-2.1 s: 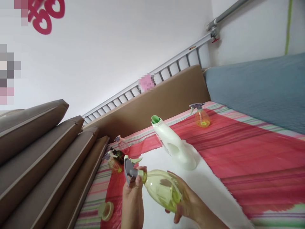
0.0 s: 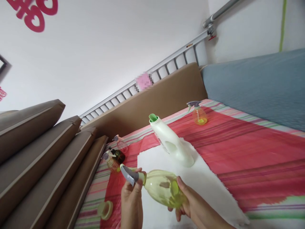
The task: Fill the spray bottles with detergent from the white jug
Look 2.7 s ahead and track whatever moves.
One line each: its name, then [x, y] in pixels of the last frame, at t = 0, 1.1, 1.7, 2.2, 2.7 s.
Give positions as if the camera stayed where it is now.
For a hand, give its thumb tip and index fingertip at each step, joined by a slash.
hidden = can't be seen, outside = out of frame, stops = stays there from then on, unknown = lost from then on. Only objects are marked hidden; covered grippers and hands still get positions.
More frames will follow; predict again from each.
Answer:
yellow spray bottle with grey trigger: [161, 187] [159, 191] [159, 194] [160, 192] [161, 196]
right hand: [177, 176]/[165, 175] [174, 193]/[161, 185] [171, 190]/[160, 184] [172, 188]/[160, 188] [171, 185]/[159, 202]

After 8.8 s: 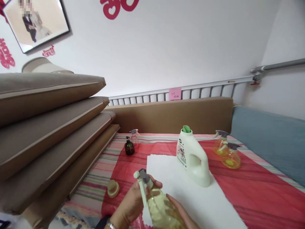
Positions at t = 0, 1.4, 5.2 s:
yellow spray bottle body: [163, 211] [169, 217] [171, 183]
grey trigger spray head with tube: [143, 179] [139, 185] [164, 177]
white detergent jug with green spout: [192, 157] [192, 157] [209, 194]
left hand: [150, 187]/[155, 181] [152, 185]/[150, 182] [174, 181]/[169, 173]
right hand: outside/[160, 193] outside/[171, 195] [219, 185]/[231, 195]

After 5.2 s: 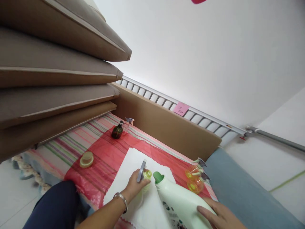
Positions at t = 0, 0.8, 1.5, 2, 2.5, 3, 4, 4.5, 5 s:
white detergent jug with green spout: [187, 207] [187, 205] [189, 204] [190, 204] [192, 205] [193, 206] [195, 207] stops
right hand: [196, 203]/[197, 214] [193, 196]/[194, 202] [191, 193]/[198, 200] stops

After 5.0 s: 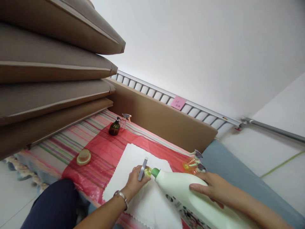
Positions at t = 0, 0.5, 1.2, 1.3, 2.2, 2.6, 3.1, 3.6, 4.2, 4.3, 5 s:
white detergent jug with green spout: [192, 198] [192, 198] [192, 198] [192, 198] [192, 198] [192, 198] [192, 199] [193, 198] [193, 201] [190, 204] [172, 167]
right hand: [189, 184]/[195, 190] [189, 184]/[195, 190] [189, 184]/[195, 189] [189, 184]/[196, 190] [189, 184]/[195, 189] [189, 184]/[194, 189] [189, 184]/[195, 189] [189, 183]/[197, 189] [191, 186]/[196, 193] [191, 189]/[197, 198] [182, 162]/[182, 166]

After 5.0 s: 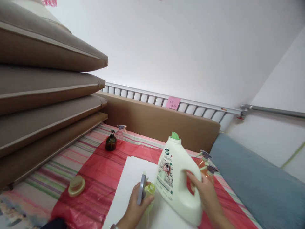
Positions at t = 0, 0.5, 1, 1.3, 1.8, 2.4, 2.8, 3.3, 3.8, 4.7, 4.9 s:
yellow spray bottle body: [149, 197] [147, 196] [147, 195] [146, 196] [146, 197] [146, 197] [148, 201] [152, 198] [157, 194] [170, 208] [170, 209]
grey trigger spray head with tube: [142, 189] [141, 188] [142, 181] [138, 177] [148, 141] [153, 150] [153, 176] [147, 175] [155, 173] [158, 166] [156, 167]
white detergent jug with green spout: [177, 179] [164, 157] stops
left hand: [152, 196]/[149, 183] [152, 194]/[148, 182] [154, 189]/[149, 178] [151, 184]/[145, 174] [163, 149]/[156, 138] [167, 158]/[161, 147] [163, 183]/[159, 175] [160, 184]/[156, 185] [169, 179]/[165, 180] [167, 174]/[162, 165] [165, 176]/[161, 169]
right hand: [187, 171]/[189, 175] [166, 159]/[167, 161] [167, 201]/[165, 193] [155, 213]/[155, 189] [151, 217]/[153, 188] stops

